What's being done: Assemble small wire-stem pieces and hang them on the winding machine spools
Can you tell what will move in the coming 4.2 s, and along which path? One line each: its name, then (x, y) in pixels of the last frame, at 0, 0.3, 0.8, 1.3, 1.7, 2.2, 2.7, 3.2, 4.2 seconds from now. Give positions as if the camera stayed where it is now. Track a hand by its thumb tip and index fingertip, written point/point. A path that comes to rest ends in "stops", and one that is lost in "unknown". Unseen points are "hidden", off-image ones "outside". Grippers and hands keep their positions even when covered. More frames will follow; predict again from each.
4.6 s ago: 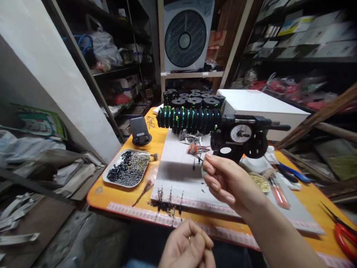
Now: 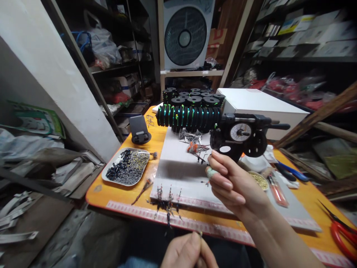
small wire-stem piece: (200, 232) (201, 235) (199, 237) (202, 212) hidden hidden hidden hidden hidden
right hand: (211, 151)/(225, 172) (211, 150)/(224, 172) (210, 151)/(223, 173) (210, 156)/(207, 170) (210, 157)/(202, 168) (213, 147)/(225, 166) (211, 148)/(222, 167) (211, 156)/(205, 154) (222, 157)/(227, 179)

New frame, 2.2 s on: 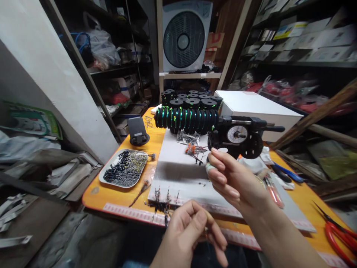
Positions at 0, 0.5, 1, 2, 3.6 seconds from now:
left hand: (204, 208)/(210, 226) (205, 219)/(205, 236) (192, 211)/(194, 202) (219, 191)/(225, 204) unknown
right hand: (210, 149)/(222, 168) (209, 150)/(219, 169) (209, 158)/(203, 156) (220, 159)/(224, 181) (217, 164)/(214, 181)

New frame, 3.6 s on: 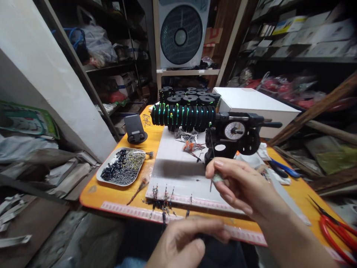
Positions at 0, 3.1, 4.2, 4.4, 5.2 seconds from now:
small wire-stem piece: (211, 185) (197, 215) hidden hidden hidden
right hand: (213, 161)/(210, 177) (209, 148)/(209, 164) (212, 145)/(223, 161) (212, 144)/(222, 161) (213, 142)/(222, 160)

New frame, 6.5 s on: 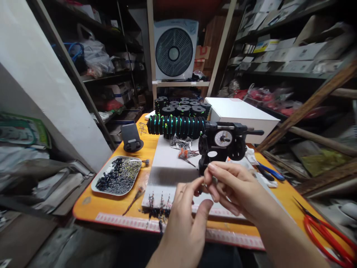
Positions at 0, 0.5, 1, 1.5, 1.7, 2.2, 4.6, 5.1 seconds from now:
small wire-stem piece: (203, 186) (205, 194) (207, 195) (205, 195) (205, 194) (203, 181) (194, 213) hidden
left hand: (204, 198)/(209, 189) (195, 221)/(216, 255) unknown
right hand: (207, 165)/(207, 185) (207, 165)/(214, 184) (209, 165)/(216, 183) (208, 168)/(201, 181) (205, 170)/(193, 180) (205, 168)/(196, 180) (207, 159)/(203, 173) (205, 163)/(196, 175)

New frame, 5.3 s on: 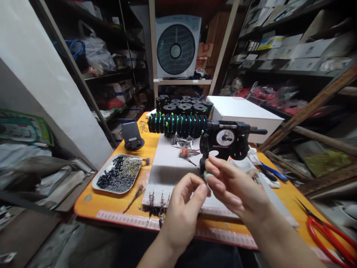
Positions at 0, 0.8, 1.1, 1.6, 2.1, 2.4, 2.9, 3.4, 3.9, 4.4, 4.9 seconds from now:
row of black spools with green line: (178, 125) (178, 125) (178, 125) (178, 125) (177, 121) (180, 111) (175, 117) (180, 115) (175, 118) (176, 120) (171, 115)
left hand: (206, 184)/(210, 195) (200, 234)/(204, 251) (201, 236)/(201, 251) unknown
right hand: (209, 155)/(215, 173) (210, 151)/(220, 168) (212, 152)/(222, 168) (224, 145)/(217, 147) (194, 117)/(194, 118) (205, 106)/(197, 108) (194, 109)/(195, 123) (188, 108)/(198, 120) (186, 113)/(194, 126) (182, 116)/(189, 123) (183, 109)/(186, 127)

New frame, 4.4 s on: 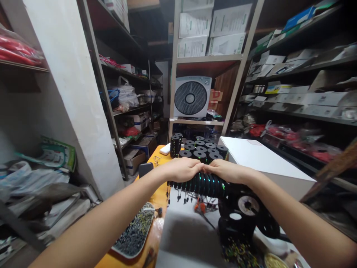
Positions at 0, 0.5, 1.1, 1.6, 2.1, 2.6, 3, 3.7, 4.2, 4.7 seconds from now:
row of black spools with green line: (196, 184) (193, 182) (191, 181) (190, 179) (190, 180) (192, 181) (196, 181) (186, 179) (184, 178) (179, 177)
left hand: (208, 169)/(203, 173) (156, 163)/(160, 159) (172, 201)/(172, 209) (168, 215)/(172, 218) (169, 209)/(173, 204) (158, 189)/(164, 187) (176, 168)/(187, 173) (178, 163)/(186, 168) stops
right hand: (200, 170)/(206, 176) (202, 170)/(204, 184) (204, 176)/(200, 176) (203, 183)/(201, 171) (202, 173)/(202, 182) (196, 169)/(212, 179) (195, 167)/(200, 173) (195, 178)/(194, 186) (188, 183)/(185, 188) (194, 189)/(188, 191)

